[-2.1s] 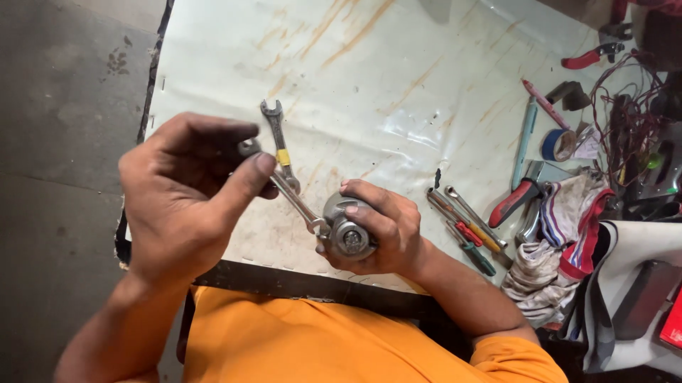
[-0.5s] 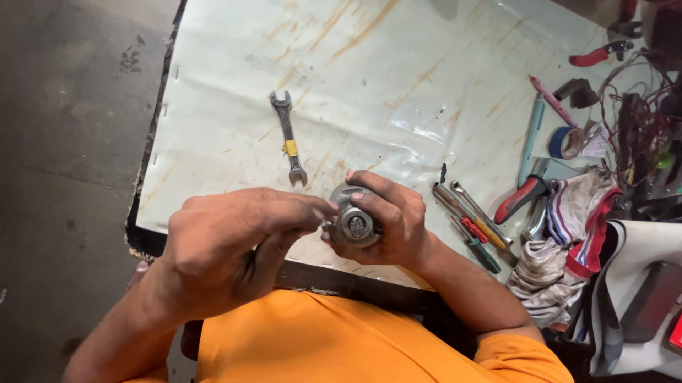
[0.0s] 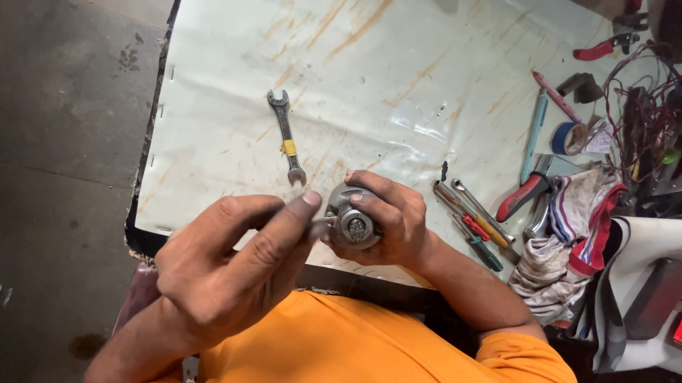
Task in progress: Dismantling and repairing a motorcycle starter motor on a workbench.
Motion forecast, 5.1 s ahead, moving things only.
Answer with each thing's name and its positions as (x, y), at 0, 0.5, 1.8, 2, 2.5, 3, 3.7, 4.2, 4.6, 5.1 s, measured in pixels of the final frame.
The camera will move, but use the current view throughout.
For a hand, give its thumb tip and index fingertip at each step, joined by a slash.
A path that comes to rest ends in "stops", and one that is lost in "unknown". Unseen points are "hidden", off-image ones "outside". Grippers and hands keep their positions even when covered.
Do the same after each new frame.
silver combination wrench: (318, 222) (298, 230) (325, 212) (316, 208) (317, 205) hidden hidden (292, 229) (306, 227) (305, 216)
left hand: (322, 226)/(316, 194) (315, 223)/(275, 169) (315, 192)/(301, 150) (306, 183)/(290, 141) (309, 180)/(296, 132) (329, 237)/(351, 221) (330, 272)/(322, 257) (308, 237)/(311, 220) (298, 239)/(300, 212) (304, 214)/(304, 200)
right hand: (319, 232)/(357, 195) (320, 231)/(358, 193) (319, 230)/(357, 190) (319, 231)/(356, 191) (320, 233)/(357, 191) (325, 235)/(356, 189) (323, 245)/(354, 191) (320, 232)/(353, 197) (317, 235)/(353, 196) (317, 239)/(352, 197)

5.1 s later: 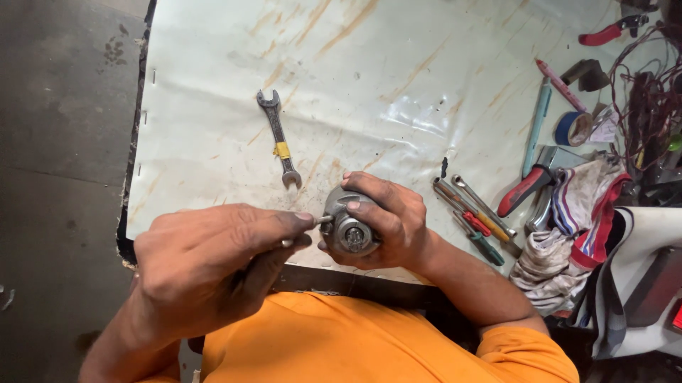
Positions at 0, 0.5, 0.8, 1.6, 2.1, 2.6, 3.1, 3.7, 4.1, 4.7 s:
silver combination wrench: (303, 231) (297, 233) (299, 239) (320, 227) (301, 227) (296, 215) (293, 207) (303, 205) (298, 200) (298, 201)
left hand: (301, 228)/(301, 215) (293, 226)/(286, 214) (293, 231)/(292, 221) (293, 242)/(298, 224) (296, 227)/(319, 175) (297, 241)/(319, 225) (327, 235)/(316, 220) (323, 241)/(326, 218) (316, 244)/(330, 222) (320, 243)/(329, 223)

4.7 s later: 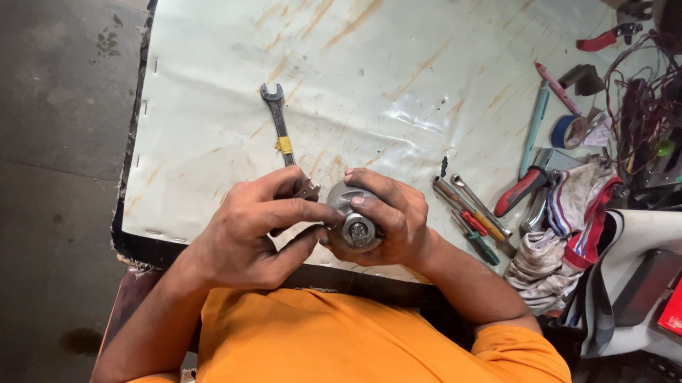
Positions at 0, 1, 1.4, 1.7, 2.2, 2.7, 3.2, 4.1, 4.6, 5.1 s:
silver combination wrench: (300, 194) (293, 192) (288, 206) (289, 189) (298, 181) (291, 175) (295, 179) (291, 182) (296, 185) (292, 181)
left hand: (322, 236)/(332, 216) (319, 236)/(328, 211) (317, 245)/(329, 201) (321, 239)/(328, 210) (318, 246)/(339, 204) (329, 239)/(322, 209) (322, 236)/(334, 208) (329, 241)/(321, 207) (322, 239)/(335, 214) (328, 237)/(323, 208)
right hand: (316, 234)/(359, 198) (317, 232)/(358, 198) (319, 248)/(352, 200) (319, 233)/(353, 200) (316, 239)/(354, 197) (318, 240)/(355, 195) (318, 239)/(355, 194) (319, 241)/(360, 198) (319, 237)/(359, 195) (317, 234)/(357, 193)

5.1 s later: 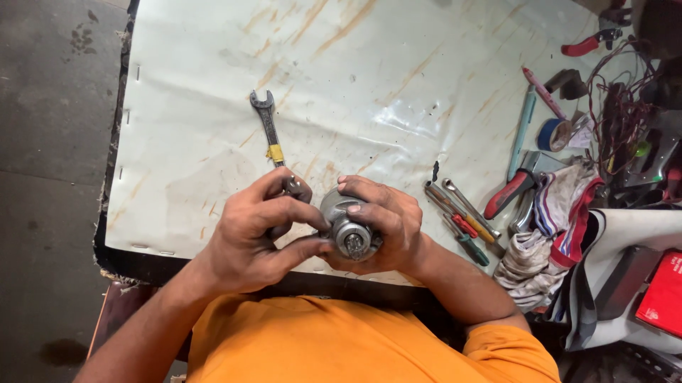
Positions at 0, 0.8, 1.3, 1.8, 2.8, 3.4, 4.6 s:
metal starter motor: (348, 228) (368, 216) (365, 217) (373, 230) (361, 218) stops
silver combination wrench: (289, 191) (322, 149) (323, 150) (347, 188) (349, 180) (328, 165) (318, 151)
left hand: (325, 247)/(320, 219) (361, 186)/(366, 168) (356, 184)/(352, 174) (368, 287)/(391, 176) (376, 233)/(370, 187) (364, 210)/(357, 193) (358, 202)/(344, 182)
right hand: (314, 245)/(355, 204) (373, 231)/(363, 167) (374, 230)/(356, 170) (415, 226)/(343, 173) (379, 233)/(345, 172) (378, 234)/(348, 170) (371, 226)/(346, 171)

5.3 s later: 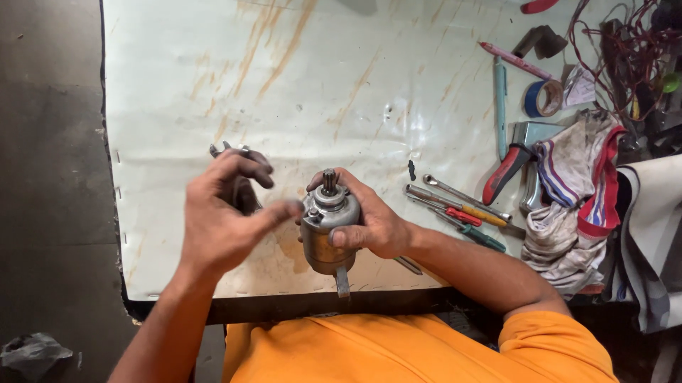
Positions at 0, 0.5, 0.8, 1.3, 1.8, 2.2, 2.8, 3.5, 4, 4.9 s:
silver combination wrench: (238, 176) (251, 173) (248, 174) (227, 175) (254, 273) (331, 261) (344, 246) (280, 246) (307, 251) (276, 201)
left hand: (292, 199)/(268, 184) (310, 215)/(277, 189) (312, 223)/(276, 188) (293, 212)/(259, 177) (284, 252)/(280, 236) (337, 296)/(329, 290) (357, 270)/(359, 269) (266, 241)/(257, 243) (302, 273)/(294, 257) (254, 198)/(271, 193)

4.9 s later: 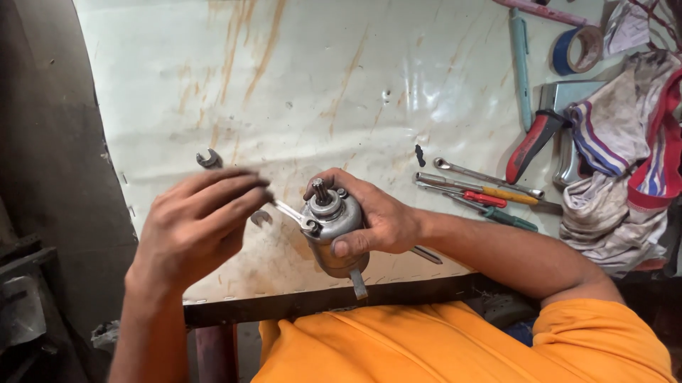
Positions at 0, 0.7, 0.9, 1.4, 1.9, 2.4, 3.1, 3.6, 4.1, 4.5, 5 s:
silver combination wrench: (273, 201) (270, 247) (276, 258) (269, 250) (301, 170) (258, 237) (256, 213) (260, 175) (262, 248) (284, 269) (266, 252)
left hand: (251, 200)/(265, 194) (265, 244)/(260, 237) (273, 266)/(275, 251) (256, 265)/(269, 246) (295, 157)/(299, 151) (254, 241)/(251, 230) (239, 224)/(254, 208) (258, 156)/(261, 145) (250, 261)/(257, 248) (275, 299)/(288, 275) (245, 284)/(258, 249)

